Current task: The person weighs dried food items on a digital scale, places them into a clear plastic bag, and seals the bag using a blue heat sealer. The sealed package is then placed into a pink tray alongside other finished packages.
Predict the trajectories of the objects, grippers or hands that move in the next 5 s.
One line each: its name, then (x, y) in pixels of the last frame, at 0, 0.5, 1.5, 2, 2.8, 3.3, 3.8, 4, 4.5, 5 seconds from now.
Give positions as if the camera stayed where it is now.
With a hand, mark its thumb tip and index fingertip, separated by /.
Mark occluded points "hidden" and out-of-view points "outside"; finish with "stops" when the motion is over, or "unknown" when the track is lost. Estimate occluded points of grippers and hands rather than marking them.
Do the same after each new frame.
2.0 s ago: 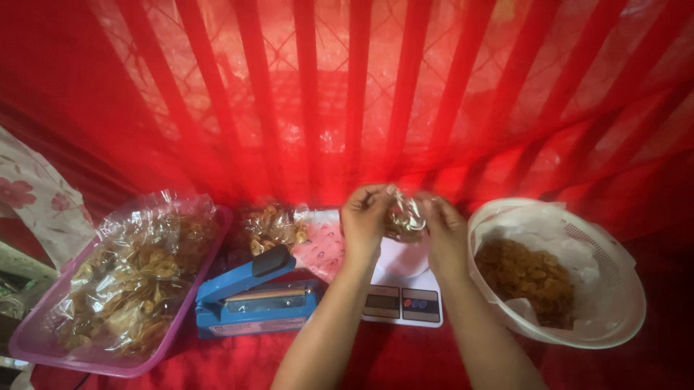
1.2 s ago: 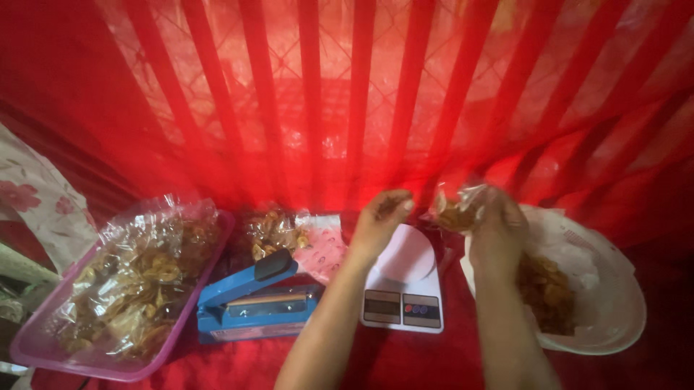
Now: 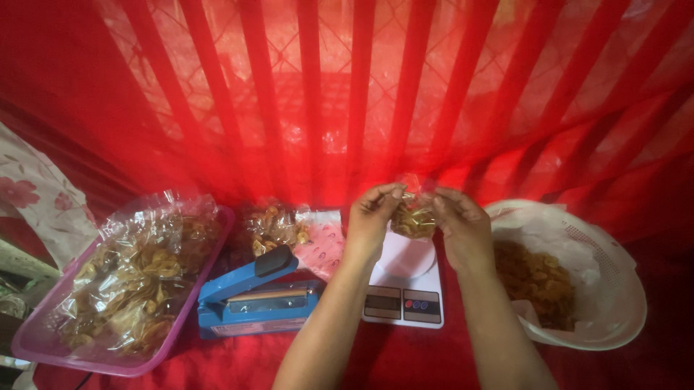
small clear bag of dried chips: (413, 213) (405, 222) (378, 245) (287, 302) (252, 321) (249, 321) (246, 323) (245, 322) (240, 322) (238, 323)
left hand: (398, 191)/(403, 186) (393, 194)/(399, 191) (357, 221)/(364, 212) (278, 325)/(274, 302) (269, 329)/(257, 308) (254, 328)/(242, 309) (254, 326)/(236, 316) (254, 328)/(237, 317) (253, 330)/(225, 316) (259, 331)/(217, 320)
right hand: (439, 199)/(435, 190) (440, 203)/(429, 197) (405, 222)/(397, 218) (297, 274)/(289, 263) (275, 322)/(263, 317) (276, 321)/(257, 322) (281, 341)/(261, 323) (273, 323)/(253, 306) (254, 323)/(231, 310) (253, 327)/(224, 310)

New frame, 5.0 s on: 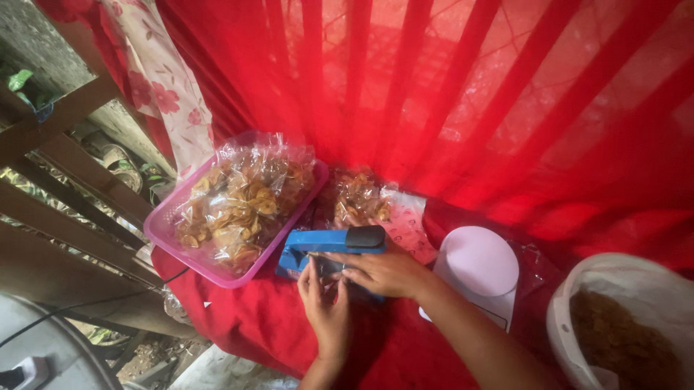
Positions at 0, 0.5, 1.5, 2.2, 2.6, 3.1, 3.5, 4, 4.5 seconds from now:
small clear bag of dried chips: (331, 266) (328, 268) (330, 265) (339, 265) (345, 235) stops
left hand: (343, 280)/(311, 256) (343, 282)/(310, 258) (342, 279)/(313, 257) (344, 278)/(315, 256) (342, 278)/(314, 256) (329, 281)/(304, 268) (335, 272)/(329, 265) stops
right hand: (345, 276)/(326, 252) (339, 277)/(323, 253) (353, 275)/(330, 253) (366, 259)/(356, 239) (373, 269)/(365, 246) stops

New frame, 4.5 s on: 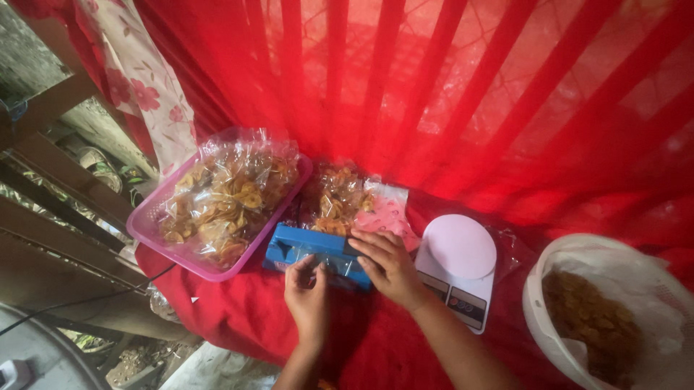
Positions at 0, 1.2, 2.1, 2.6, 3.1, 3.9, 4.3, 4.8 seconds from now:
small clear bag of dried chips: (331, 229) (328, 228) (328, 231) (326, 232) (327, 232) (329, 230) (343, 261) (441, 257)
left hand: (322, 267)/(314, 259) (321, 263)/(307, 258) (318, 264)/(292, 255) (317, 264)/(325, 271) (325, 262)/(331, 270) (325, 261)/(333, 271) (338, 253)/(348, 259) (452, 230)/(453, 236)
right hand: (358, 260)/(351, 241) (356, 258)/(342, 239) (355, 264)/(344, 247) (354, 263)/(348, 249) (355, 261)/(349, 248) (356, 260)/(350, 246) (371, 238)/(360, 219) (440, 257)/(441, 236)

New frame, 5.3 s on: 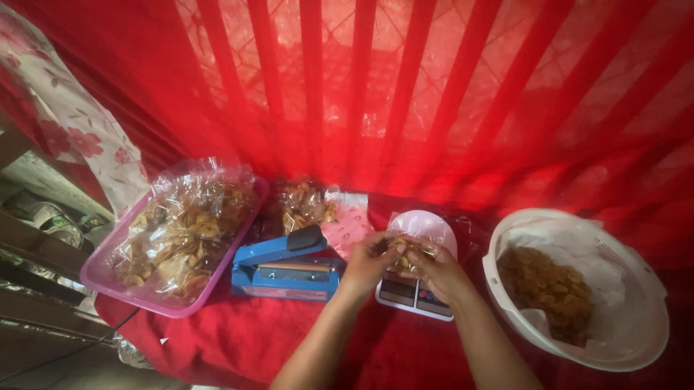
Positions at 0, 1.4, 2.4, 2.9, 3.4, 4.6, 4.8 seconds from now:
small clear bag of dried chips: (409, 256) (301, 196) stops
empty clear plastic bag: hidden hidden (452, 198) (452, 179) (463, 208) (462, 220) (466, 221)
left hand: (401, 247)/(406, 240) (390, 223)/(391, 214) (424, 176)/(449, 185) (447, 193)/(432, 161) (455, 195)/(457, 181) (458, 215)/(468, 209) (472, 220)/(477, 207)
right hand: (410, 252)/(401, 240) (399, 262)/(391, 250) (503, 210)/(497, 201) (476, 204)/(491, 193) (475, 206)/(491, 197) (540, 246)/(536, 244) (484, 219)/(476, 209)

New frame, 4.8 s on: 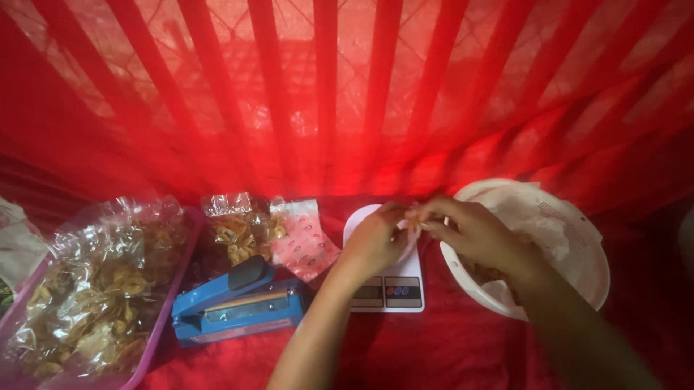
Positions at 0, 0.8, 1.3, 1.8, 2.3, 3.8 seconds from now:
left hand: (412, 227)/(415, 213) (408, 231)/(414, 204) (405, 231)/(412, 203) (407, 235)/(414, 210) (394, 225)/(405, 201) (395, 228)/(402, 205)
right hand: (423, 226)/(414, 216) (502, 215)/(498, 208) (535, 234)/(527, 228) (410, 226)/(402, 220) (488, 232)/(488, 227) (498, 211)/(498, 207)

